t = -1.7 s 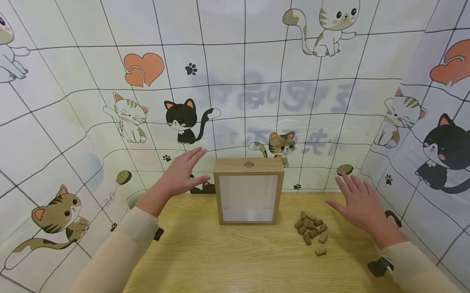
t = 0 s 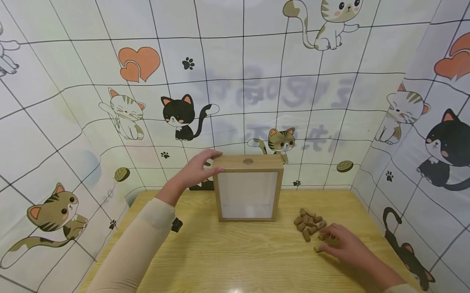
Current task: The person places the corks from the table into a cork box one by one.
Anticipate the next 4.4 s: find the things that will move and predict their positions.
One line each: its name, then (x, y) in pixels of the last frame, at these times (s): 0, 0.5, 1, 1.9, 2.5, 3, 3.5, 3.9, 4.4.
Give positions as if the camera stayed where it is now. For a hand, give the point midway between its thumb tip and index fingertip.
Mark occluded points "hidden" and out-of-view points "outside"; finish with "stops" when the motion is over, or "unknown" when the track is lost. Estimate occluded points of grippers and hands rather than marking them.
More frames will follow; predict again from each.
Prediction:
tan cork: (318, 248) (319, 246) (319, 245) (316, 216) (298, 178) (281, 160) (269, 154) (261, 154) (254, 155)
right hand: (322, 241) (319, 246) (319, 248) (317, 219) (300, 180) (283, 161) (273, 153) (265, 153) (258, 152)

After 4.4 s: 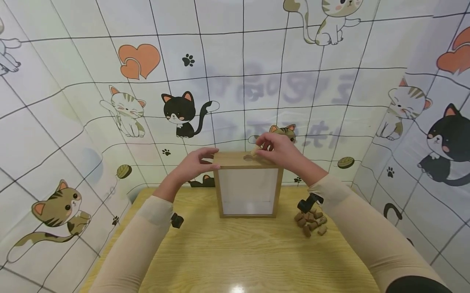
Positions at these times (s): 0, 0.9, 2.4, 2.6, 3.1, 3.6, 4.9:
tan cork: (255, 152) (249, 156) (228, 206) stops
right hand: (259, 149) (250, 155) (303, 180) (311, 193) (322, 218) (323, 228) (324, 229)

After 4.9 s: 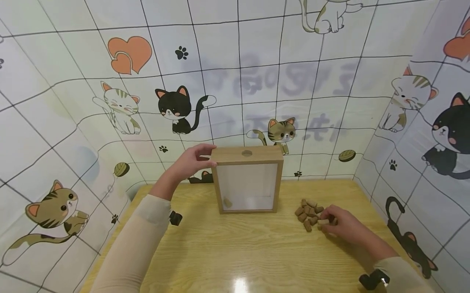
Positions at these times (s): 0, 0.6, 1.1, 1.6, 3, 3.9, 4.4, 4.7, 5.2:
tan cork: (322, 223) (320, 204) (316, 179) (303, 162) (264, 142) (247, 145) (246, 150) (231, 198) (231, 198)
right hand: (325, 224) (322, 205) (317, 182) (304, 164) (268, 147) (250, 149) (250, 151) (253, 151) (274, 153)

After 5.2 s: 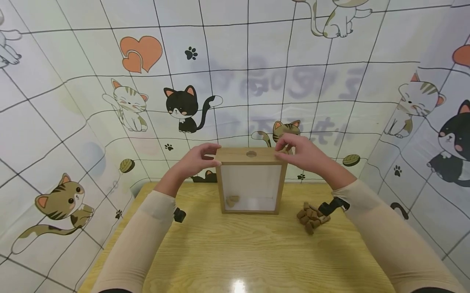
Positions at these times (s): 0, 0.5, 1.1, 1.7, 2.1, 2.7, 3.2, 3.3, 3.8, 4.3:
tan cork: (309, 229) (309, 229) (309, 229) (309, 229) (309, 229) (309, 227) (308, 221) (307, 217) (306, 207) (304, 196)
right hand: (279, 154) (304, 171) (309, 200) (311, 221) (311, 227) (312, 229) (310, 221) (310, 218) (306, 205) (304, 194)

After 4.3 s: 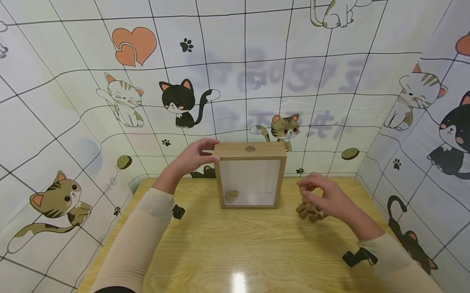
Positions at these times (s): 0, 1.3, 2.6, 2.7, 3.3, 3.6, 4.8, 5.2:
tan cork: (303, 191) (271, 142) (254, 140) (254, 140) (249, 142) (248, 147) (238, 200) (238, 200)
right hand: (303, 189) (271, 143) (252, 142) (251, 142) (248, 145) (248, 146) (288, 152) (302, 164)

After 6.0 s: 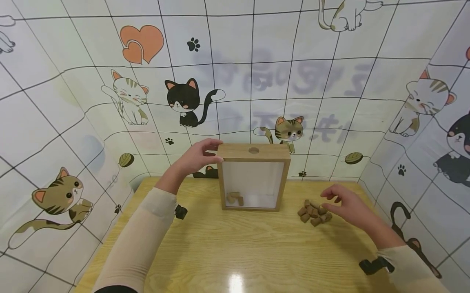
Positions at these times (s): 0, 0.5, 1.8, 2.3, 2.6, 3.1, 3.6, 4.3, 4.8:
tan cork: (326, 217) (326, 217) (325, 219) (327, 214) (325, 206) (320, 183) (307, 158) (281, 143) (266, 140)
right hand: (326, 201) (328, 216) (328, 220) (329, 216) (328, 208) (320, 185) (308, 160) (282, 144) (266, 141)

